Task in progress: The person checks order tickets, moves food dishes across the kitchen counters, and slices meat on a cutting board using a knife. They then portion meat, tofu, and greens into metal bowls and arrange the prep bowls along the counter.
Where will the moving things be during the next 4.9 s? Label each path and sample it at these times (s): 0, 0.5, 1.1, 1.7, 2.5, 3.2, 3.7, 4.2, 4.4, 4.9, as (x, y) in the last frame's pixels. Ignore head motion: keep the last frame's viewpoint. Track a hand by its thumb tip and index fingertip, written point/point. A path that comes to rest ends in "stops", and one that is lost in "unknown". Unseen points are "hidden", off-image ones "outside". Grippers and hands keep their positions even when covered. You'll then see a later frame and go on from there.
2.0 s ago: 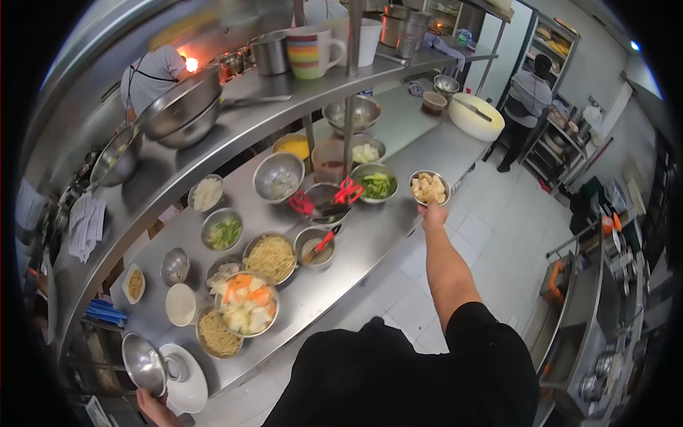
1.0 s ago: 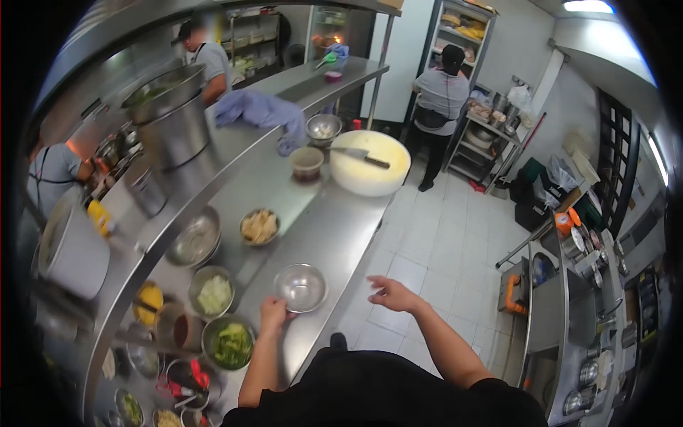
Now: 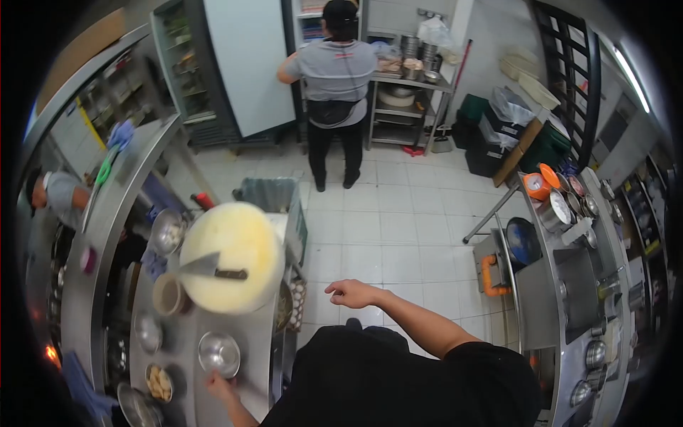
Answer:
pork belly piece: hidden hidden hidden hidden hidden hidden hidden (404, 44) (411, 63) (445, 139)
pork belly piece: hidden hidden hidden hidden hidden hidden hidden (398, 46) (405, 67) (397, 93)
left hand: (211, 366)/(213, 370) (260, 342)/(264, 347) (340, 162)/(340, 165) (425, 86)/(422, 86) (388, 46)/(386, 45) (381, 34)/(379, 34) (381, 34)/(379, 35) (404, 42)/(400, 43) (412, 62)/(407, 63) (441, 135)/(437, 142)
right hand: (334, 298)/(329, 289) (372, 213)/(368, 215) (446, 220)/(448, 222) (450, 147)/(451, 149) (394, 39)/(393, 37) (389, 48)/(386, 47) (373, 55)/(370, 54) (396, 38)/(393, 40) (387, 52)/(386, 53) (392, 39)/(391, 38)

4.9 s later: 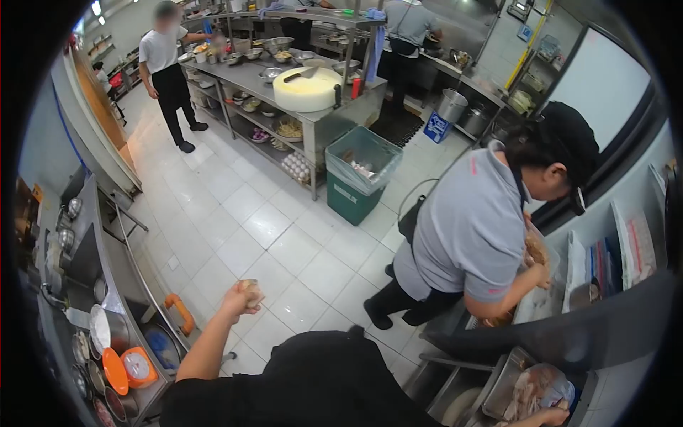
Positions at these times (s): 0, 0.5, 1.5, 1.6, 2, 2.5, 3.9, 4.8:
pork belly piece: (251, 295) (315, 209) (277, 68) (287, 69) (290, 75) (289, 75) (292, 71) (269, 60)
pork belly piece: (398, 304) (314, 203) (278, 67) (286, 67) stops
large pork belly piece: hidden (348, 233) (313, 73) stops
left hand: (260, 294)/(259, 282) (315, 201)/(312, 196) (275, 61)/(275, 61) (285, 62)/(285, 62) (287, 73)/(287, 69) stops
right hand: (568, 397)/(572, 397) (351, 217)/(349, 216) (289, 69)/(300, 66) (299, 68)/(309, 66) (298, 62)/(302, 63) (304, 61)/(305, 61) (306, 60)/(308, 64) (303, 68)/(307, 71)

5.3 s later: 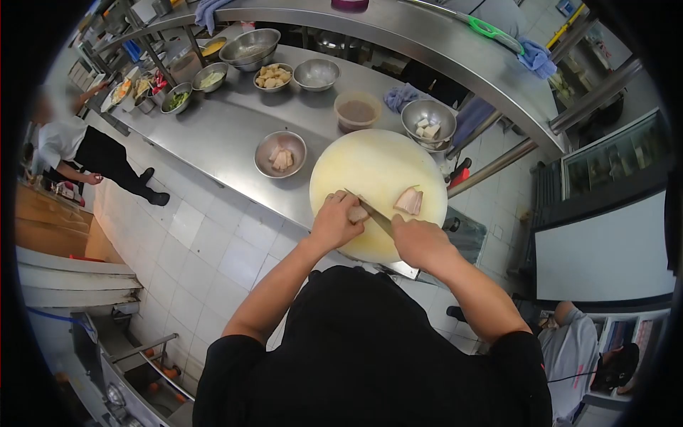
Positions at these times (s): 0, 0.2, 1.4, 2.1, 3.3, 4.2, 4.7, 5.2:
kitchen knife with dark handle: (380, 219) (379, 210) (424, 225) (383, 242) (420, 182) (414, 189) stops
pork belly piece: (357, 213) (357, 214) (353, 192) (283, 157) (283, 157) hidden hidden hidden
large pork belly piece: (409, 201) (409, 201) (409, 201) (409, 201) (380, 218) (404, 161) (482, 56) (482, 56)
left hand: (359, 220)/(356, 201) (358, 220)/(354, 202) (367, 195)/(363, 183) (395, 158)/(388, 143) (390, 210)/(381, 192) (249, 191)/(235, 192) (256, 163)/(248, 165) (264, 159)/(257, 164)
right hand: (404, 232)/(407, 227) (403, 223)/(403, 220) (437, 243)/(437, 250) (418, 275)/(418, 261) (437, 198)/(441, 196) (420, 170)/(420, 137) (432, 91)/(437, 103) (435, 126)/(433, 128)

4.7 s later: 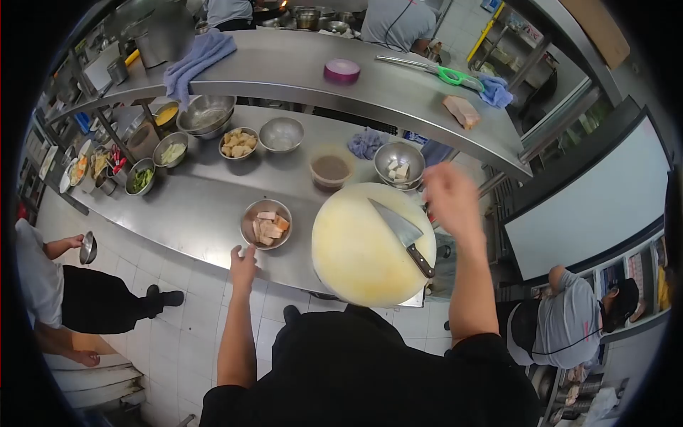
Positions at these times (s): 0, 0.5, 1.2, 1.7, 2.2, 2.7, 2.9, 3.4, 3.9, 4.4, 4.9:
steel portion bowl for pork and tofu: (266, 224) (261, 229) (262, 239) (293, 217) (354, 218) (361, 213) (362, 212) (354, 221) (356, 217) (363, 213) (362, 212)
steel bowl of small tofu cubes: (399, 163) (399, 156) (352, 141) (350, 146) stops
left hand: (252, 242)/(240, 244) (259, 237)/(250, 240) (254, 258)/(248, 254) (269, 250)/(266, 240) (335, 225)/(329, 219) (339, 217)/(332, 215) (337, 217)/(332, 214) (336, 223)/(329, 220) (338, 221)/(334, 219) stops
right hand: (437, 164)/(437, 169) (407, 167)/(405, 169) (363, 152)/(360, 153) (406, 146)/(409, 143) (405, 164)/(409, 157) (401, 156)/(403, 157) (390, 160)/(388, 158) (381, 171)/(384, 155) (391, 164)/(392, 154) (384, 151)/(386, 147) (387, 155)/(390, 149)

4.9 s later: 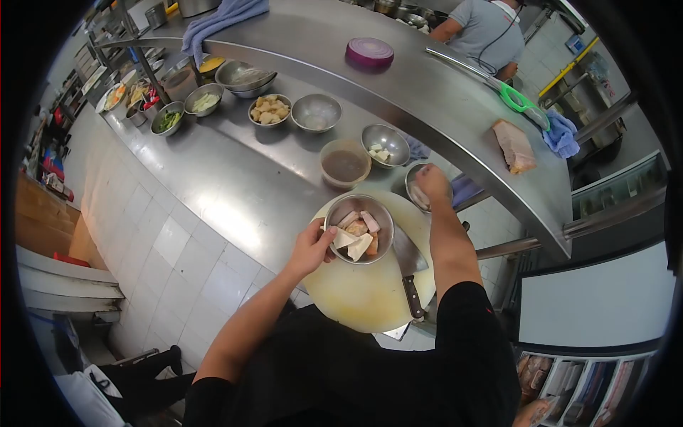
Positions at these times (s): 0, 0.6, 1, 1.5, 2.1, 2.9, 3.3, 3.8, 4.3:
steel portion bowl for pork and tofu: (359, 228) (358, 228) (358, 228) (358, 228) (358, 228) (357, 227) (358, 227) (353, 225) (273, 163)
white tofu slices: (420, 192) (425, 186) (422, 188) (425, 187) (424, 190) (420, 186) (418, 183) (368, 200) (273, 163)
left hand: (334, 225)/(334, 221) (334, 225)/(334, 221) (334, 225)/(334, 221) (332, 226)/(331, 220) (334, 232)/(332, 220) (334, 233)/(331, 220) (334, 236)/(330, 219) (324, 232)/(324, 221) (249, 169)/(249, 168)
right hand: (420, 169)/(426, 163) (422, 193)/(428, 185) (420, 174)/(420, 179) (430, 190)/(437, 187) (429, 177)/(431, 174) (429, 177)/(439, 170) (418, 188)/(429, 183) (381, 191)/(388, 187) (296, 244)/(302, 240)

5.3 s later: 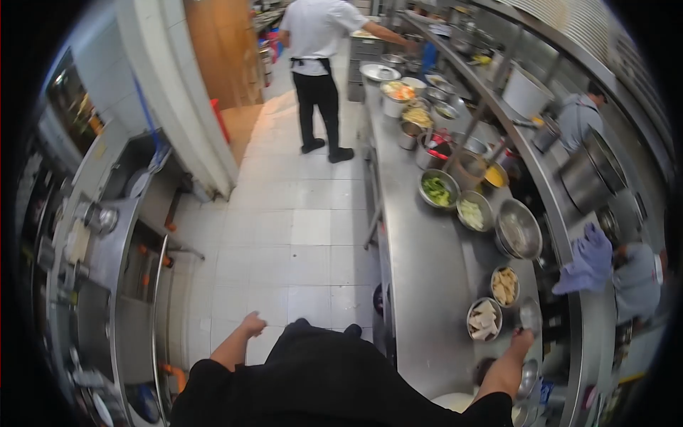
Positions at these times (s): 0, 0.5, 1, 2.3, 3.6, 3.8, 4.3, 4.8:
empty steel bowl: (529, 318) (332, 260) (108, 263) hidden hidden hidden hidden hidden
left hand: (264, 320)/(257, 309) (296, 273)/(296, 263) (113, 268)/(116, 266) (252, 34)/(262, 29) (303, 95)/(303, 96) (299, 103)/(297, 105) (310, 95)/(307, 97) (365, 47)/(365, 49)
right hand: (526, 324)/(524, 326) (361, 277)/(362, 283) (271, 255)/(276, 260) (337, 217)/(337, 223) (353, 80)/(353, 84) (365, 69)/(362, 75) (377, 74)/(371, 78) (332, 121)/(331, 127)

